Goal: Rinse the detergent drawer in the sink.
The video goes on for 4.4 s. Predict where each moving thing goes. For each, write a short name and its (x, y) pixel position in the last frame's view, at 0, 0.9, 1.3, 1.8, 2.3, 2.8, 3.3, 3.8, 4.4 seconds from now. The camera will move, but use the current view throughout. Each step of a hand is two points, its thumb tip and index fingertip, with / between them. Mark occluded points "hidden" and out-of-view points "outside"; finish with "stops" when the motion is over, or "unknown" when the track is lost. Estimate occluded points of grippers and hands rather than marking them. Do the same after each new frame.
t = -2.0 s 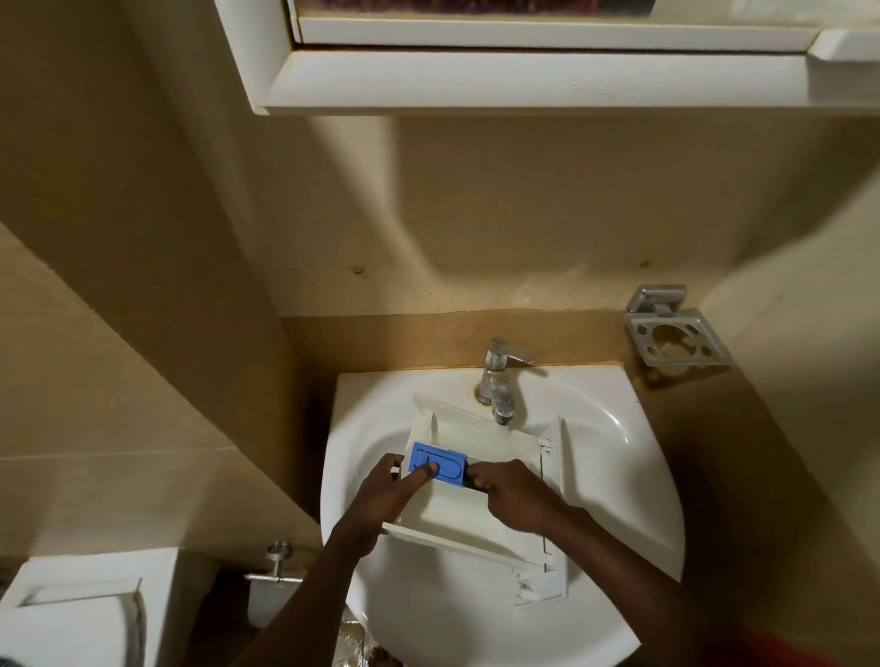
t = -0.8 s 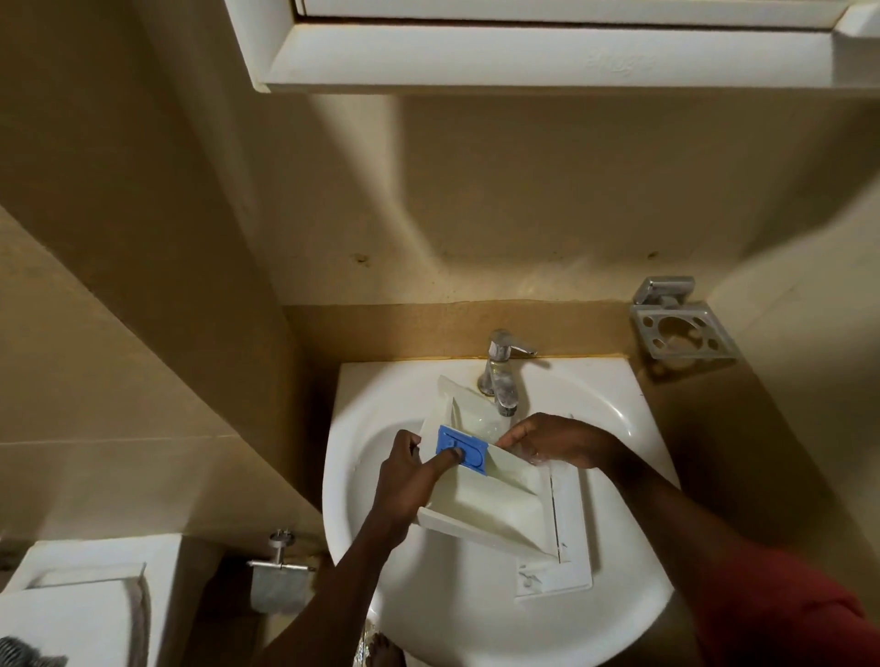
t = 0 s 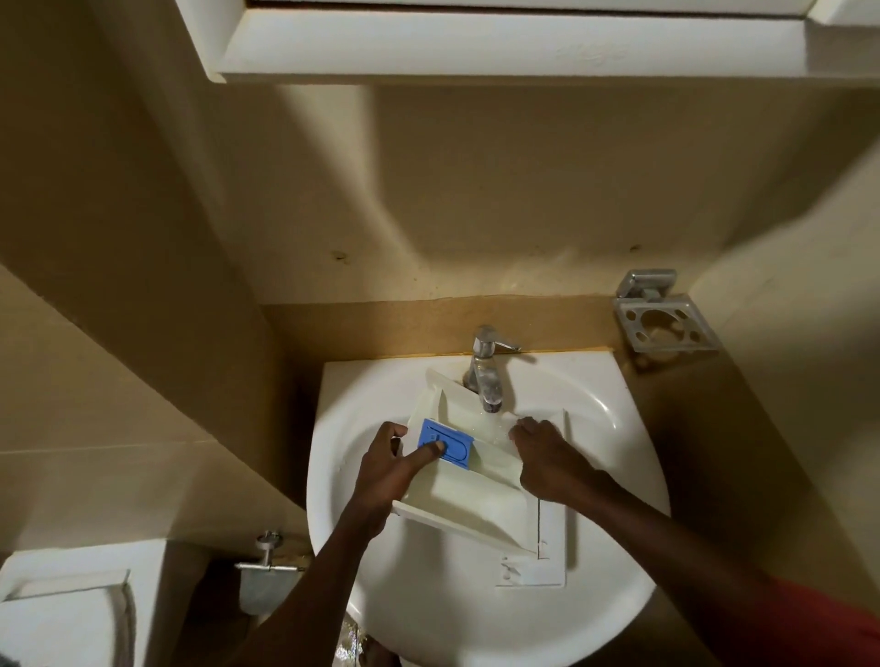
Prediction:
white detergent drawer with blue insert: (480, 480) (474, 481) (472, 484) (476, 483) (477, 485) (476, 486) (471, 487) (471, 488) (488, 501)
left hand: (444, 441)/(416, 442) (437, 446)/(415, 445) (430, 448)/(412, 447) (433, 446)/(413, 448) (435, 451)/(413, 453) (432, 452)/(416, 444) (423, 458)/(416, 445) (424, 459)/(417, 446) (436, 477)/(423, 461)
right hand: (533, 462)/(515, 435) (496, 428)/(487, 429) (501, 461)/(468, 462) (485, 471)/(465, 463) (497, 438)/(475, 428) (500, 461)/(492, 454) (525, 369)/(520, 343) (495, 376)/(486, 361) (564, 431)/(552, 418)

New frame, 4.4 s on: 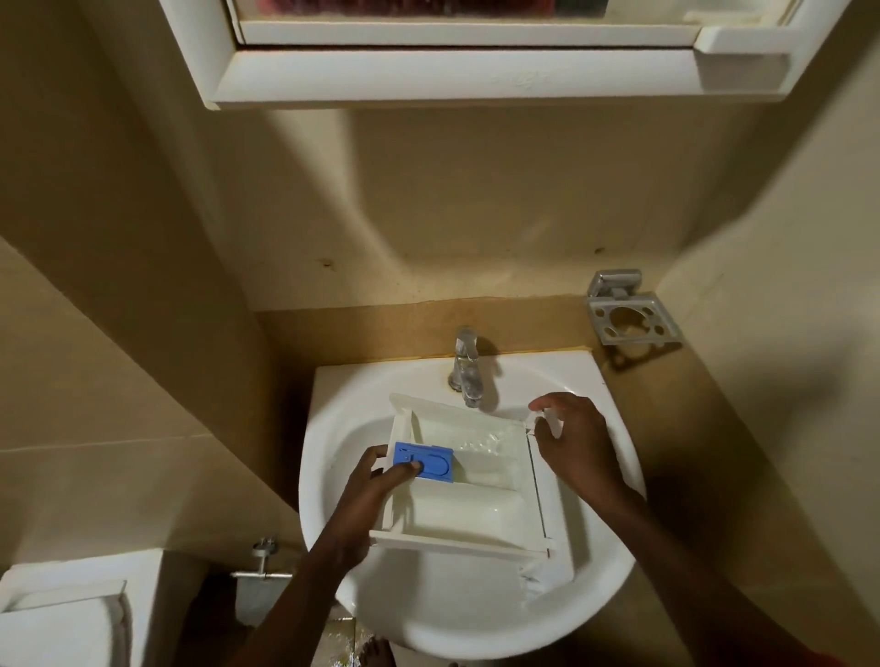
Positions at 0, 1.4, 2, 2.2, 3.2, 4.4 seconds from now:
white detergent drawer with blue insert: (470, 488) (456, 488) (466, 486) (494, 467) (495, 445) (502, 393)
left hand: (420, 466)/(410, 454) (419, 466)/(396, 430) (427, 457)/(405, 422) (442, 440)/(422, 402) (418, 467)/(409, 416) (438, 444)/(415, 400)
right hand: (541, 422)/(530, 410) (501, 551)/(502, 556) (527, 475)/(550, 415) (556, 442)/(542, 428) (555, 461)/(556, 364) (579, 423)/(583, 326)

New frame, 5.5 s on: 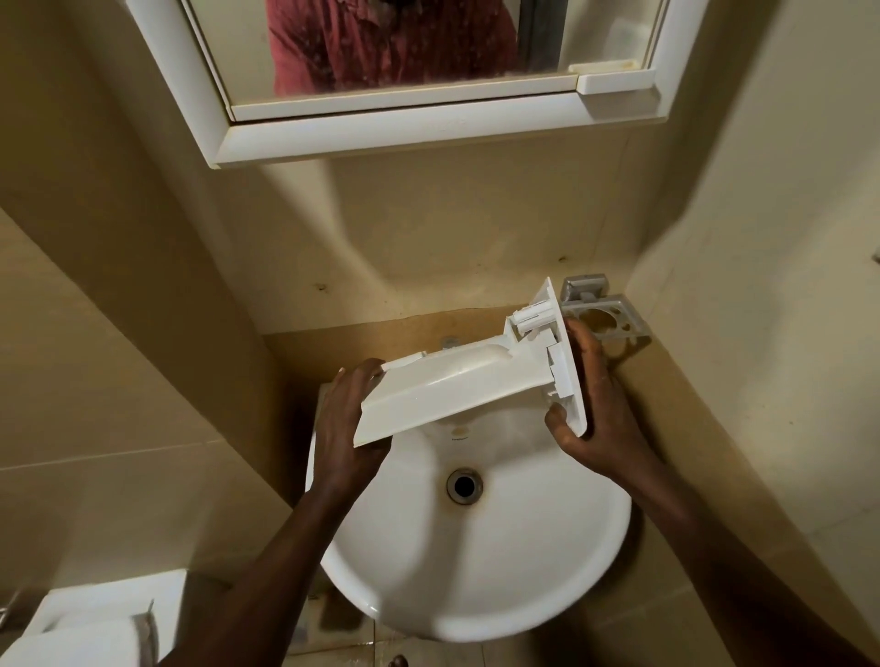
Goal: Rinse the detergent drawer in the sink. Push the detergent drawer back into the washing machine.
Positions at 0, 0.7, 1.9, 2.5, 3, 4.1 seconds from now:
white detergent drawer with blue insert: (472, 377) (472, 397) outside hidden hidden hidden
left hand: (389, 419)/(380, 365) (399, 429)/(389, 384) outside unknown
right hand: (544, 406)/(561, 311) (539, 429)/(561, 333) outside unknown

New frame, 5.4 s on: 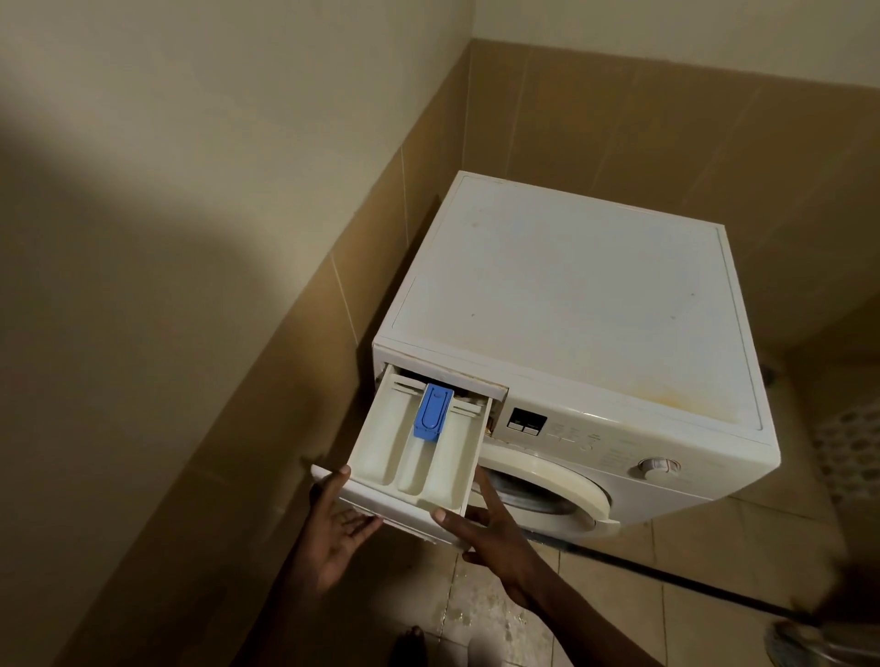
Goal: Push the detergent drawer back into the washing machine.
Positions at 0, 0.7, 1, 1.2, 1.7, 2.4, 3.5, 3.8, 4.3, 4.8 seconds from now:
white detergent drawer with blue insert: (417, 455) (416, 455) (417, 452) (421, 453) (421, 434) (422, 428) (430, 392) (431, 385) (437, 384) (441, 385)
left hand: (353, 478)/(349, 470) (344, 481)/(347, 473) (345, 479)/(350, 469) (357, 478)/(347, 469) (358, 437)/(352, 439) (386, 437)/(373, 438) (442, 382)/(424, 397) (446, 373)/(427, 387) (429, 366)/(430, 384) (443, 354)/(435, 373)
right hand: (433, 515)/(471, 460) (423, 525)/(466, 457) (431, 524)/(471, 458) (442, 525)/(471, 459) (437, 483)/(469, 433) (446, 488)/(481, 382) (468, 409)/(501, 354) (473, 398)/(500, 352) (483, 359)/(513, 341) (519, 332)/(535, 339)

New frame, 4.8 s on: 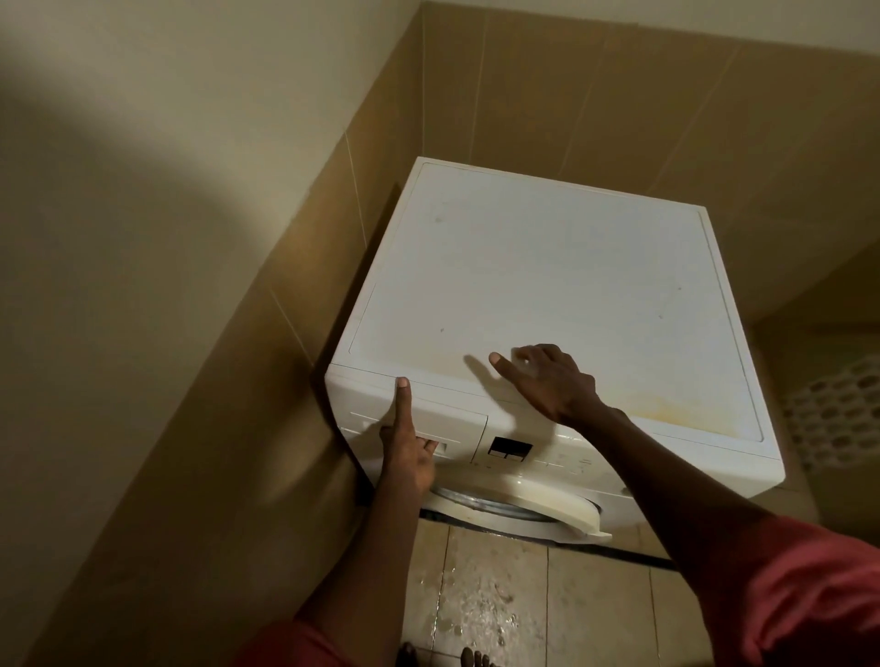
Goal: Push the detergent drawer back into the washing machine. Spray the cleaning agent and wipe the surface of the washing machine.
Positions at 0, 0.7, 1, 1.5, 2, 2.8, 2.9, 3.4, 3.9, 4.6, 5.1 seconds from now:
white detergent drawer with blue insert: (410, 422) (398, 461) (389, 493) (391, 502) (400, 461) (413, 425) (413, 425) (412, 438) stops
left hand: (410, 384)/(404, 397) (377, 472)/(385, 471) (368, 511)/(364, 507) (376, 521)/(366, 513) (392, 462)/(378, 461) (411, 401)/(411, 412) (411, 399)/(414, 410) (440, 427)/(470, 454) (661, 491)/(646, 498) outside outside
right hand: (496, 355)/(514, 355) (490, 390)/(514, 358) (502, 438)/(516, 376) (511, 444)/(528, 387) (511, 475)/(533, 385) (521, 485)/(536, 383) (519, 484)/(536, 383) (552, 496)/(593, 422) (765, 623)/(825, 574) outside outside

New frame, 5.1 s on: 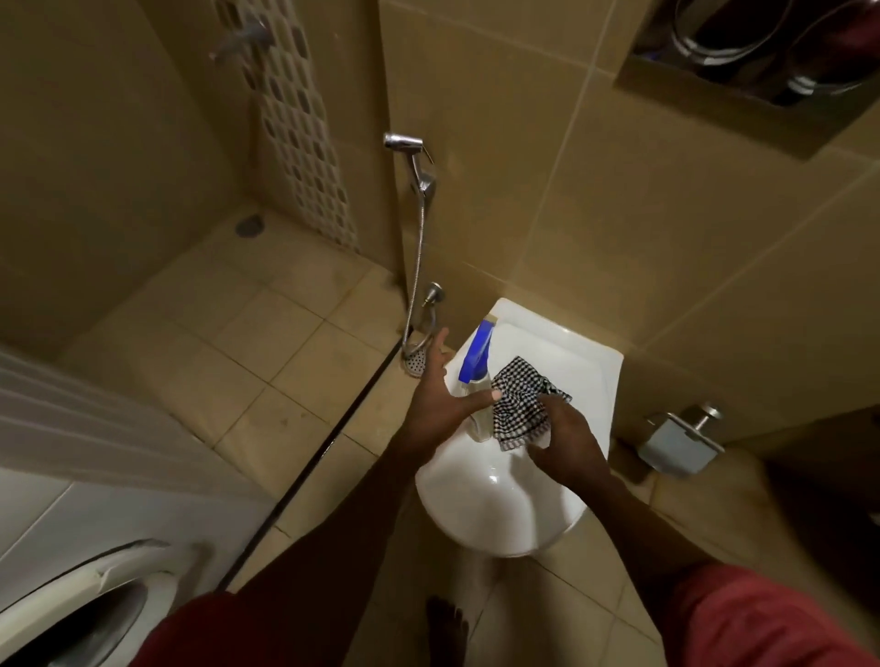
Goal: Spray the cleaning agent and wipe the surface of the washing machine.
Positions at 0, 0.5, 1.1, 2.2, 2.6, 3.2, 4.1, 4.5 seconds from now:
spray bottle with blue nozzle: (477, 392) (459, 404) (380, 442) outside outside outside outside outside
black and white checkered cloth: (524, 402) (520, 402) (477, 404) outside outside outside outside outside
left hand: (498, 396)/(448, 331) (505, 388)/(471, 369) (385, 399)/(376, 368) outside outside outside outside outside
right hand: (525, 447)/(541, 400) (531, 438)/(520, 386) (480, 378)/(466, 378) outside outside outside outside outside

